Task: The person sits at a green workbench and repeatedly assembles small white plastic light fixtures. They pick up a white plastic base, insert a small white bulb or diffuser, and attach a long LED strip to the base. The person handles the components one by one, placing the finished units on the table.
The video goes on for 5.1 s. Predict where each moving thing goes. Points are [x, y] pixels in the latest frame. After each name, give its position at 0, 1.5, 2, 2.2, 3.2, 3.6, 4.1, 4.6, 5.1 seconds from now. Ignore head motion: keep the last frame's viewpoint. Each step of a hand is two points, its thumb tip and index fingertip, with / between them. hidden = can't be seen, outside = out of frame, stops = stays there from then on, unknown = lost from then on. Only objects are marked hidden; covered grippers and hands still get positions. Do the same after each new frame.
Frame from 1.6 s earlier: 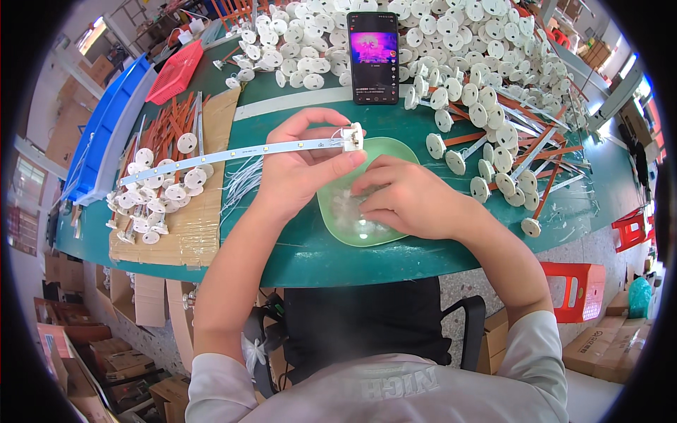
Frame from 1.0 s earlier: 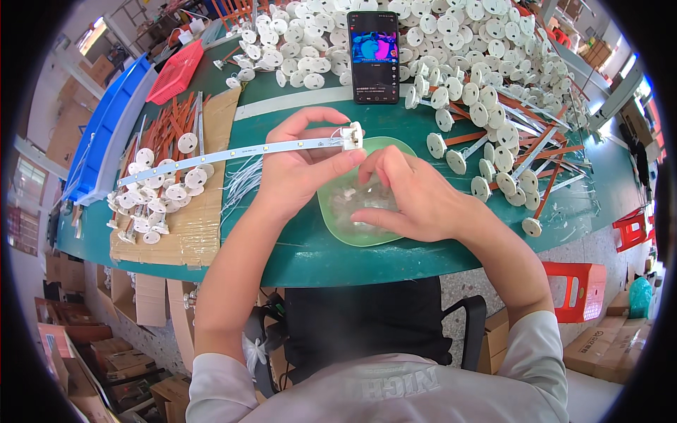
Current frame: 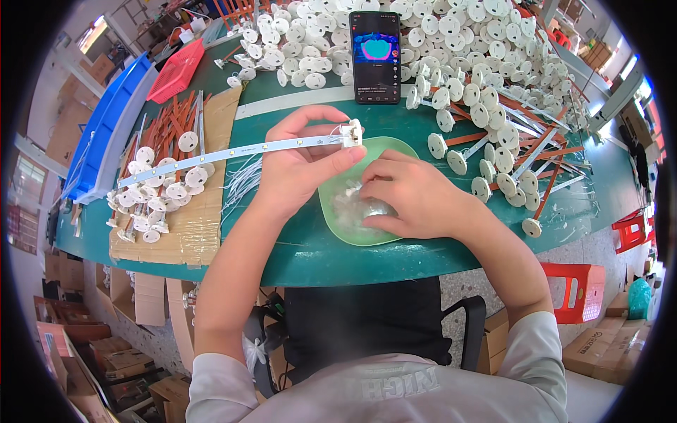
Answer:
LED strip with round white base: [254, 149] [263, 155] [279, 149] [280, 150] [277, 147] [279, 152] [203, 87] hidden hidden
left hand: [357, 154]/[346, 117] [360, 165]/[358, 122] [349, 166]/[355, 125] [351, 167]/[355, 126] [349, 158]/[356, 122] [359, 168]/[363, 127] [266, 127]/[269, 106] [151, 153]/[142, 147] [306, 124]/[296, 109]
right hand: [373, 218]/[371, 196] [386, 159]/[384, 150] [386, 166]/[383, 156] [381, 164]/[380, 155] [378, 168]/[375, 149] [379, 164]/[378, 157] [406, 147]/[419, 127] [521, 223]/[545, 236] [529, 103]/[535, 97]

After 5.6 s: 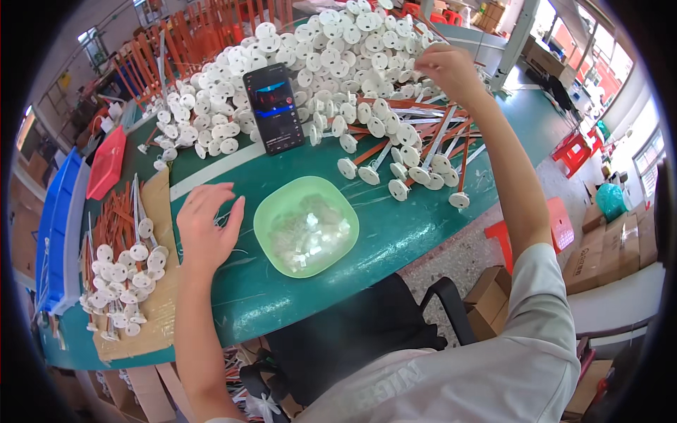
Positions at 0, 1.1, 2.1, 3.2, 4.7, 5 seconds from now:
LED strip with round white base: hidden [208, 171] [163, 216] [194, 236] [200, 244] [195, 228]
left hand: [235, 201]/[229, 193] [276, 231]/[279, 193] [235, 201]/[224, 179] [274, 230]/[254, 180] [277, 224]/[252, 177] [272, 221]/[253, 175]
right hand: [422, 68]/[419, 65] [301, 223]/[288, 213] [308, 245]/[304, 239] [287, 208]/[277, 199] [280, 206]/[277, 200] [276, 209]/[273, 204]

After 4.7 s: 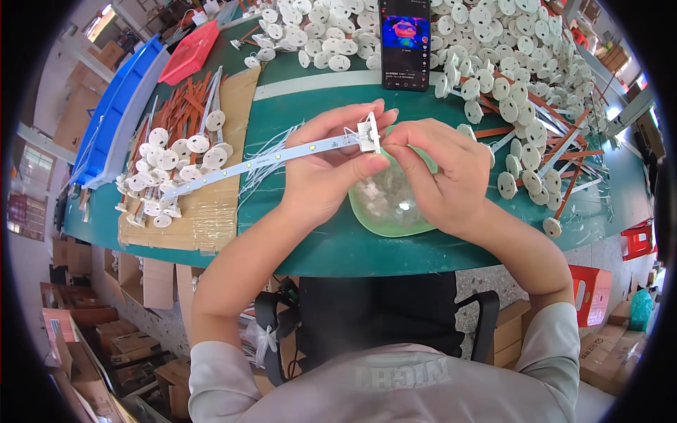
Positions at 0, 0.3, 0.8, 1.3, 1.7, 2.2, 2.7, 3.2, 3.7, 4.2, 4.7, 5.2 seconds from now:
LED strip with round white base: [277, 157] [278, 136] [254, 113] hidden hidden hidden hidden hidden hidden hidden hidden hidden
LED strip with round white base: [568, 195] [568, 195] [568, 195] [568, 195] [568, 195] hidden hidden hidden [568, 211] [615, 229] [540, 137] [482, 39]
left hand: [381, 166]/[370, 102] [378, 162]/[371, 100] [372, 165]/[369, 93] [179, 119]/[162, 123] [300, 62]/[275, 57] [356, 118]/[342, 117] [356, 123]/[342, 123] [352, 126]/[341, 123] [361, 130]/[347, 127] [369, 139]/[357, 136] [389, 137]/[382, 104] [382, 139]/[375, 109]
right hand: [392, 147]/[392, 140] [387, 150]/[387, 142] [384, 152]/[378, 145] [379, 139]/[420, 123] [378, 149]/[408, 125] [522, 123]/[533, 103] [500, 109]/[518, 96] [509, 145]/[522, 128] [569, 207]/[579, 193] [624, 207]/[624, 206] [498, 142]/[494, 127] [405, 107]/[387, 78]

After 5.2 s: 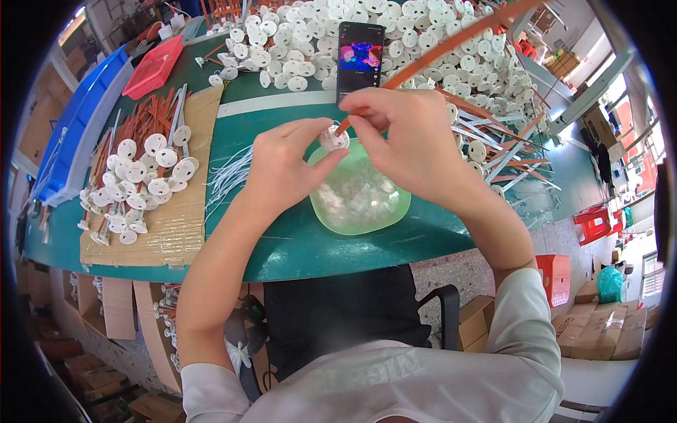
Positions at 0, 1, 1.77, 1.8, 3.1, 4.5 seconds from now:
LED strip with round white base: [425, 61] [310, 100] [312, 97] [312, 97] [311, 99] [245, 118]
left hand: [337, 150]/[331, 124] [341, 178]/[348, 141] [336, 168]/[349, 137] [336, 169]/[349, 138] [335, 166]/[345, 139] [326, 146]/[315, 106]
right hand: [359, 120]/[344, 96] [362, 167]/[352, 154] [360, 165]/[358, 150] [360, 165]/[357, 150] [358, 162]/[353, 150] [345, 194]/[338, 190]

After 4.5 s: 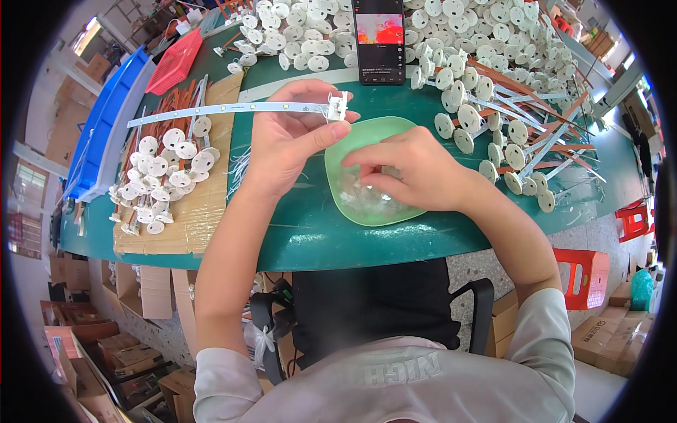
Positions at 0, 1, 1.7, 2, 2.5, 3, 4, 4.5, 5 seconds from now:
LED strip with round white base: [245, 108] [263, 123] [275, 115] [273, 112] [275, 102] [271, 82] hidden hidden hidden
LED strip with round white base: [571, 187] [571, 187] [571, 187] [571, 187] [571, 187] [571, 187] [571, 187] [571, 187] [574, 215]
left hand: [343, 130]/[330, 87] [362, 149]/[353, 92] [358, 146]/[357, 90] [357, 144]/[354, 93] [359, 147]/[357, 99] [358, 150]/[361, 99] [163, 97]/[140, 105] [309, 119]/[295, 131] [326, 123]/[309, 131]
right hand: [370, 181]/[362, 176] [372, 138]/[371, 128] [377, 141]/[381, 132] [377, 138]/[379, 133] [374, 141]/[372, 131] [372, 145]/[371, 134] [360, 157]/[381, 136] [530, 197]/[540, 209] [538, 196]/[552, 198]

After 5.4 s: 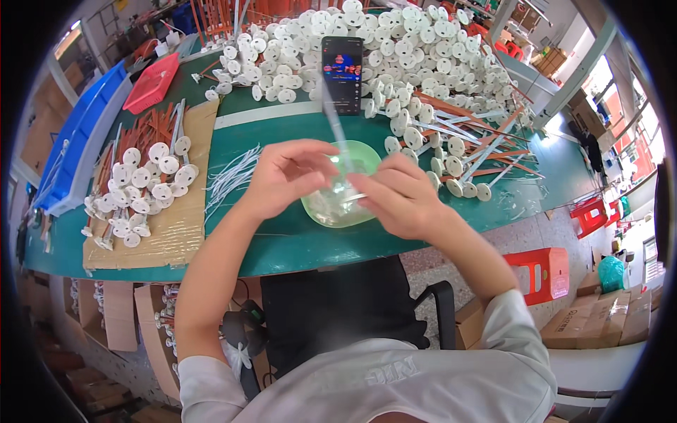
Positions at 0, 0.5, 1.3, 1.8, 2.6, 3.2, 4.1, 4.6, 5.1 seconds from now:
LED strip with round white base: [335, 129] [289, 113] [287, 111] [249, 103] [246, 122] [240, 122] [261, 134] [251, 132] [267, 130]
left hand: [324, 177]/[334, 158] [315, 181]/[318, 132] [314, 166]/[309, 130] [311, 156]/[291, 120] [315, 156]/[291, 117] [312, 154]/[292, 119] [317, 163]/[301, 126] [322, 162]/[307, 133] [320, 162]/[308, 131]
right hand: [362, 202]/[353, 179] [335, 179]/[330, 159] [336, 163]/[331, 150] [332, 209]/[328, 207] [329, 181]/[330, 176] [326, 181]/[332, 181] [337, 159]/[335, 151] [334, 164]/[331, 154] [336, 159]/[338, 153]

